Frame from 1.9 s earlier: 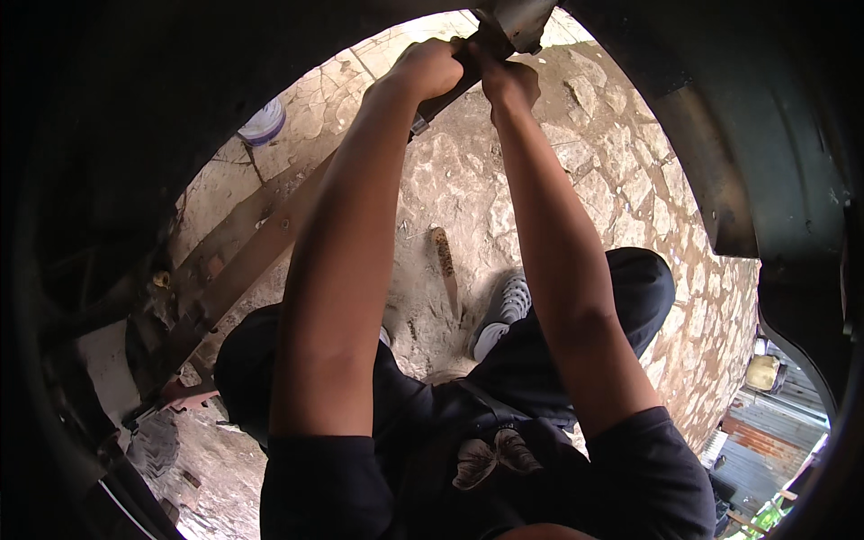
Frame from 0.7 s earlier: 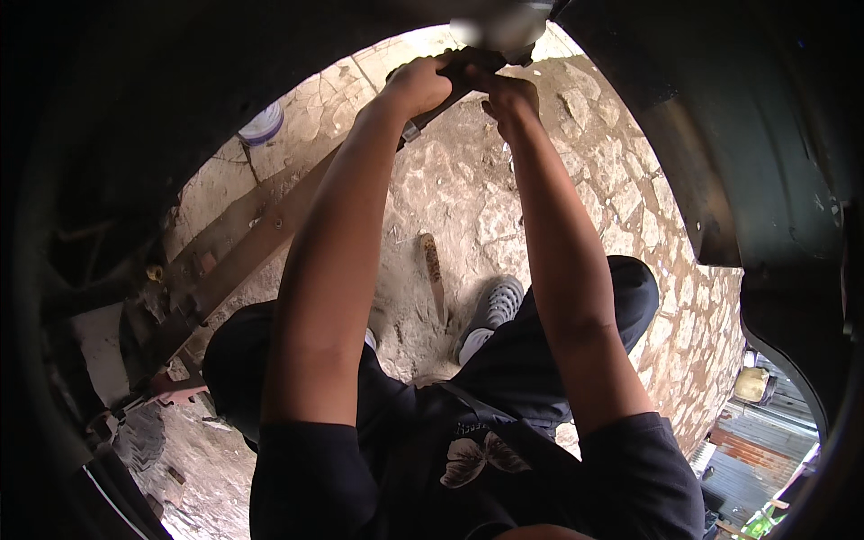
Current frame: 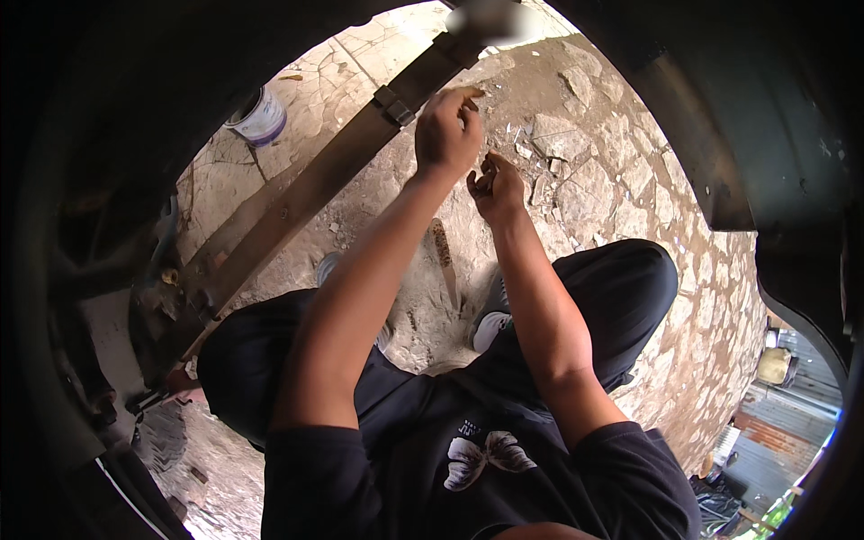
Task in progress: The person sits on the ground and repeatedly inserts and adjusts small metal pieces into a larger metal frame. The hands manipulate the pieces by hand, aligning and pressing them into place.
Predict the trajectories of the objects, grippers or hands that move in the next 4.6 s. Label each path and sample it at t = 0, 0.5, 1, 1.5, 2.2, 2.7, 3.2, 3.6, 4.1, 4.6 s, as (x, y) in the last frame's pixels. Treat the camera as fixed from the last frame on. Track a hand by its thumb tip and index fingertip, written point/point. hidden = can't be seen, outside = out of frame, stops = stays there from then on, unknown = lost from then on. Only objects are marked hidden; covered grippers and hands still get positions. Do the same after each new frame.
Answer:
reddish-brown sandpaper piece: (471, 103) (513, 144) (433, 74) (437, 46) (439, 48) (439, 48) (439, 44) (435, 47) (441, 43) (444, 43)
left hand: (470, 111)/(477, 93) (487, 127)/(502, 120) (453, 65)/(445, 76) (456, 57)/(426, 38) (449, 54)/(431, 47) (449, 57)/(437, 43) (454, 54)/(440, 47) (454, 56)/(439, 47) (462, 50)/(440, 47) (469, 51)/(443, 51)
right hand: (492, 154)/(486, 154) (508, 123)/(507, 122) (512, 111)/(505, 76) (546, 135)/(542, 103) (564, 152)/(559, 114) (571, 154)/(563, 116) (561, 154)/(552, 117) (551, 156)/(541, 119) (556, 161)/(546, 123) (555, 162)/(546, 127)

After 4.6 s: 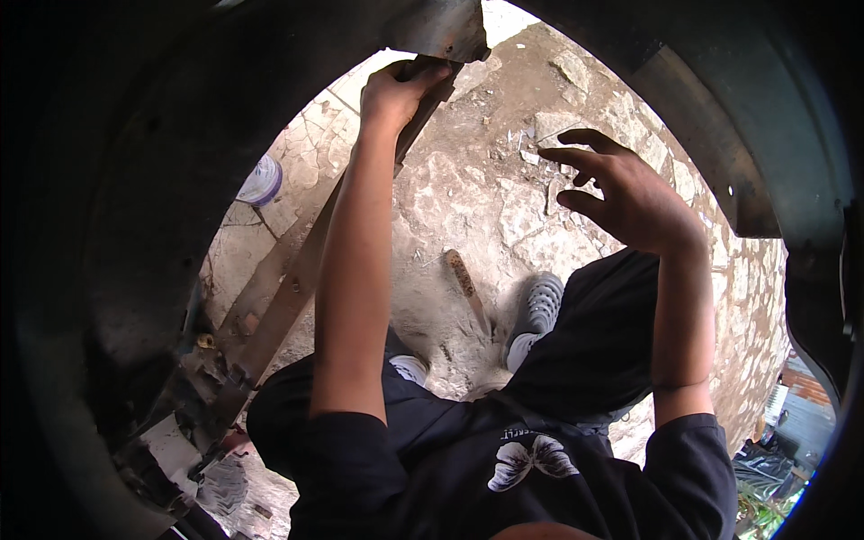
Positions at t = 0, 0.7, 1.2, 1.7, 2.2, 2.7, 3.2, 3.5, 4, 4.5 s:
reddish-brown sandpaper piece: (423, 66) (422, 71) (420, 66) (417, 63) (377, 110) (475, 178) (503, 186) (504, 175) (502, 164) (509, 180)
left hand: (451, 71)/(424, 74) (444, 77)/(421, 77) (444, 71)/(415, 71) (433, 67)/(414, 77) (389, 89)/(396, 85) (461, 158)/(469, 123) (485, 166)/(476, 143) (480, 164)/(464, 146) (465, 155)/(445, 137) (511, 170)/(506, 148)
right hand: (565, 196)/(550, 155) (574, 205)/(556, 163) (576, 190)/(556, 151) (566, 166)/(556, 128) (533, 177)/(520, 138) (478, 173)/(474, 137) (510, 180)/(505, 158) (514, 174)/(517, 153) (524, 167)/(528, 138) (520, 180)/(521, 149)

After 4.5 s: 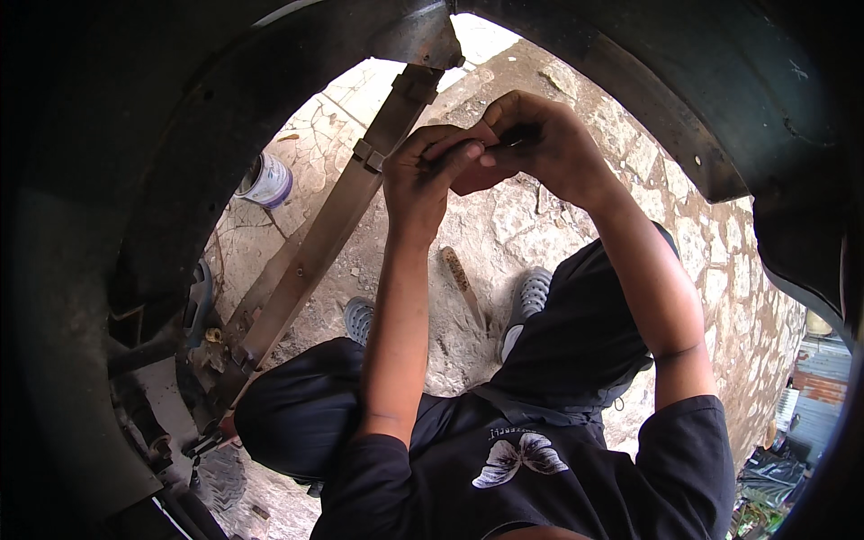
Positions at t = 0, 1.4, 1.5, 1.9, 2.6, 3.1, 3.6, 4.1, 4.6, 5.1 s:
reddish-brown sandpaper piece: (477, 159) (481, 141) (476, 141) (482, 149) (488, 156) (481, 163) (483, 155) (496, 132) (500, 144) (496, 158)
left hand: (478, 152)/(473, 134) (458, 162)/(458, 123) (459, 162)/(457, 129) (459, 166)/(458, 145) (474, 170)/(473, 143) (467, 171)/(468, 148) (457, 136)/(442, 129) (477, 148)/(476, 131) (484, 158)/(490, 143) (479, 159)/(478, 148)
right hand: (485, 158)/(485, 133) (509, 159)/(498, 131) (511, 150)/(507, 129) (507, 144)/(510, 140) (512, 147)/(503, 137) (494, 165)/(476, 145) (498, 158)/(480, 145) (492, 144)/(492, 116) (496, 157)/(496, 146) (491, 149)/(497, 152)

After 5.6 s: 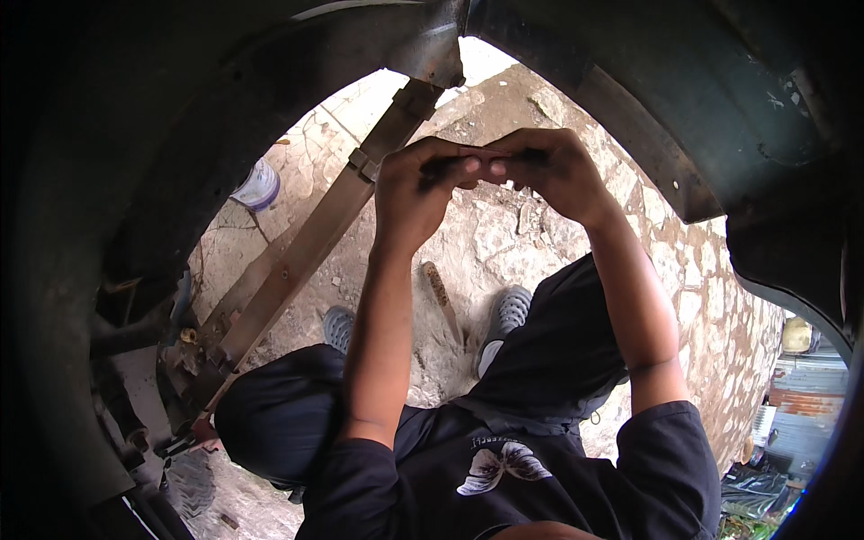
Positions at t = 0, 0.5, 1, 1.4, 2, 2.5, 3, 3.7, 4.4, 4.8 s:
reddish-brown sandpaper piece: (483, 163) (479, 157) (462, 155) (464, 143) (456, 137) (461, 137) (433, 127) (424, 120) stops
left hand: (476, 165)/(474, 157) (468, 159)/(467, 151) (442, 142)/(466, 134) (457, 141)/(464, 141) (436, 139)/(443, 141) (395, 137)/(392, 142) (406, 158)/(374, 129) (402, 156)/(373, 125) stops
right hand: (494, 166)/(488, 160) (492, 167)/(489, 155) (472, 179)/(458, 158) (458, 139)/(448, 147) (446, 128)/(440, 141) (448, 117)/(454, 123) (420, 109)/(431, 117) (414, 105)/(430, 120) (413, 106)/(424, 123) (421, 108)/(423, 116)

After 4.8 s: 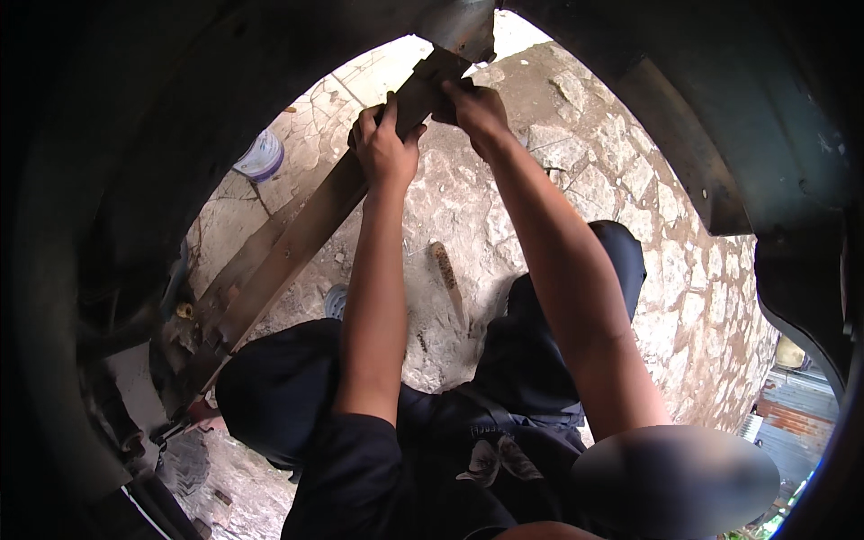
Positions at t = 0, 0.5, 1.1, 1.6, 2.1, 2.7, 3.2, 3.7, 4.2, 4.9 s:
right hand: (443, 83)/(443, 91) (449, 75)/(444, 89) (440, 77)/(438, 90) (437, 75)/(434, 94) (437, 83)/(443, 91) (418, 82)/(431, 94) (422, 86)/(437, 102) (433, 86)/(442, 96) (436, 84)/(444, 99) (427, 79)/(445, 96)

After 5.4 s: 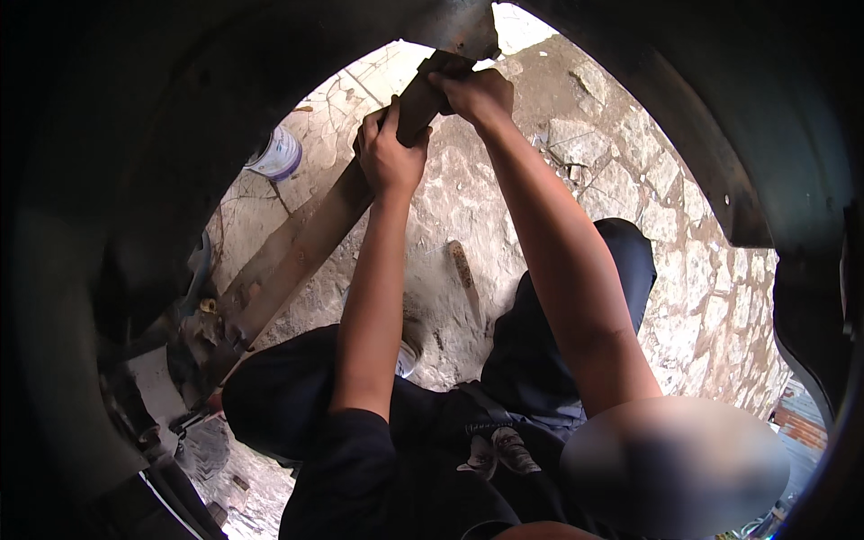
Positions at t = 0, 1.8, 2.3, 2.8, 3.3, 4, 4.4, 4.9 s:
reddish-brown sandpaper piece: (443, 93) (457, 100) (463, 86) (459, 92) (452, 99) (445, 100) (445, 100) (461, 86)
left hand: (427, 132)/(398, 100) (426, 133)/(394, 106) (425, 130)/(395, 103) (419, 131)/(391, 104) (422, 132)/(393, 104) (418, 120)/(392, 104) (412, 121)/(389, 107) (408, 118)/(390, 106)
right hand: (430, 79)/(453, 92) (467, 92)/(469, 94) (477, 77)/(474, 81) (466, 82)/(455, 89) (474, 85)/(451, 86) (462, 84)/(456, 101) (468, 82)/(462, 94) (476, 76)/(470, 86)

